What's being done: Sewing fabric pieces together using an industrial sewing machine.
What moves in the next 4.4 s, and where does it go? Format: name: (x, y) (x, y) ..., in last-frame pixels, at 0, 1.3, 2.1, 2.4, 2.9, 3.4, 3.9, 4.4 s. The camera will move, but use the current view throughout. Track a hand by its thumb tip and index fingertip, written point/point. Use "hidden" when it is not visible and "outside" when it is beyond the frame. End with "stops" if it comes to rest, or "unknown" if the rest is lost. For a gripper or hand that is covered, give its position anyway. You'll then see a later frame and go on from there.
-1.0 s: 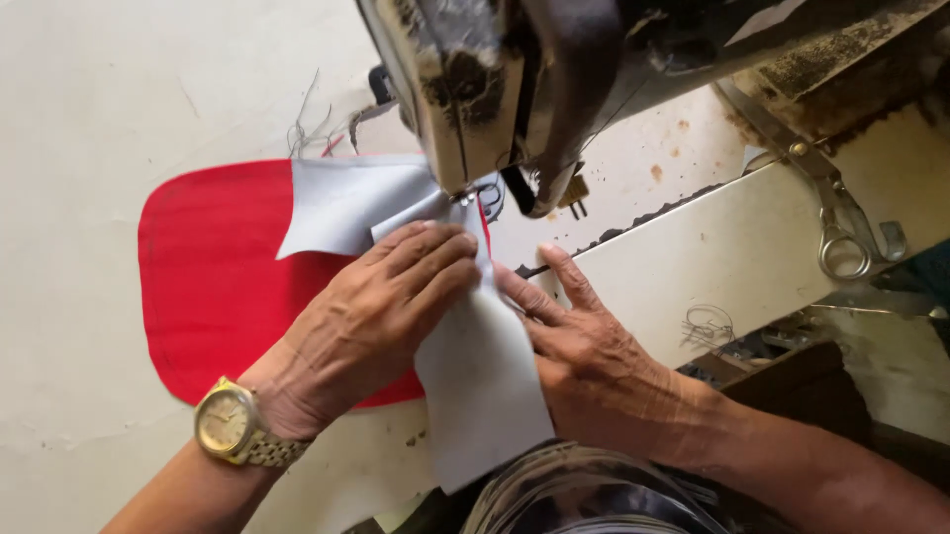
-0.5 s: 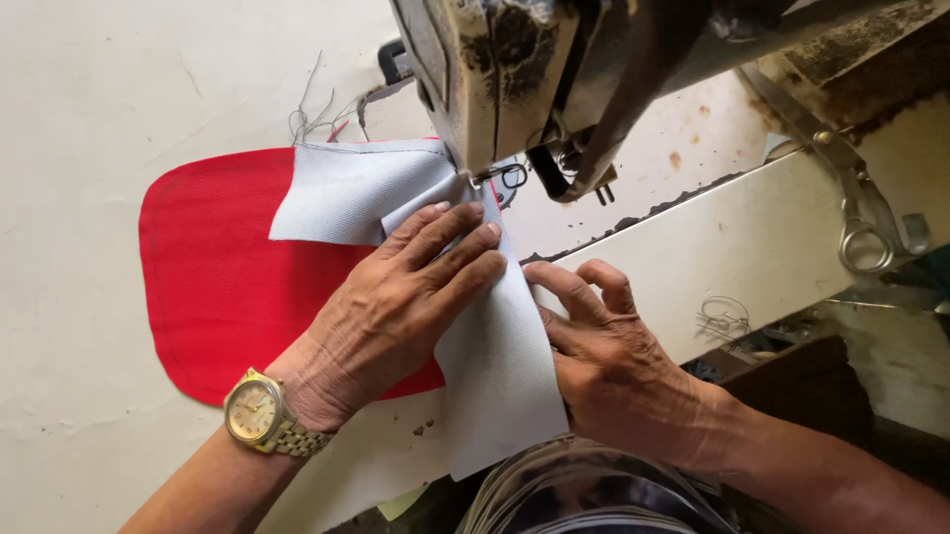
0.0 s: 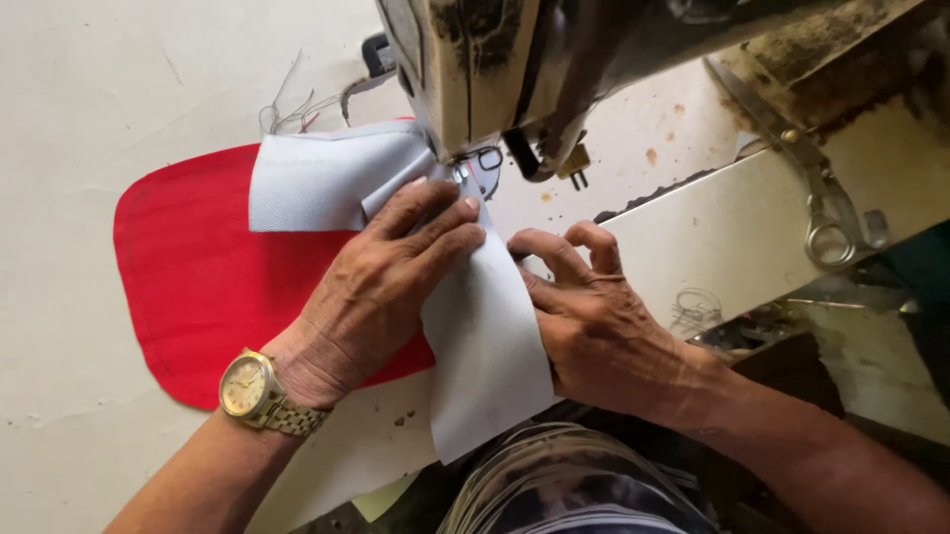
red fabric panel: (252, 274) (232, 276) (263, 238) (261, 247) (256, 241) (226, 216) (235, 213) (164, 217)
light gray fabric strip: (445, 267) (431, 269) (439, 225) (435, 238) (436, 243) (418, 227) (422, 234) (365, 234)
left hand: (441, 247)/(482, 239) (415, 288)/(481, 261) (427, 301)/(495, 257) (450, 283)/(486, 265) (416, 259)/(487, 259) (380, 235)/(471, 209) (417, 255)/(461, 205) (394, 256)/(423, 254)
right hand: (526, 314)/(528, 327) (521, 347)/(518, 351) (522, 320)/(513, 313) (521, 346)/(523, 349) (531, 344)/(522, 343) (518, 294)/(487, 280) (508, 307)/(484, 284) (433, 355)/(444, 345)

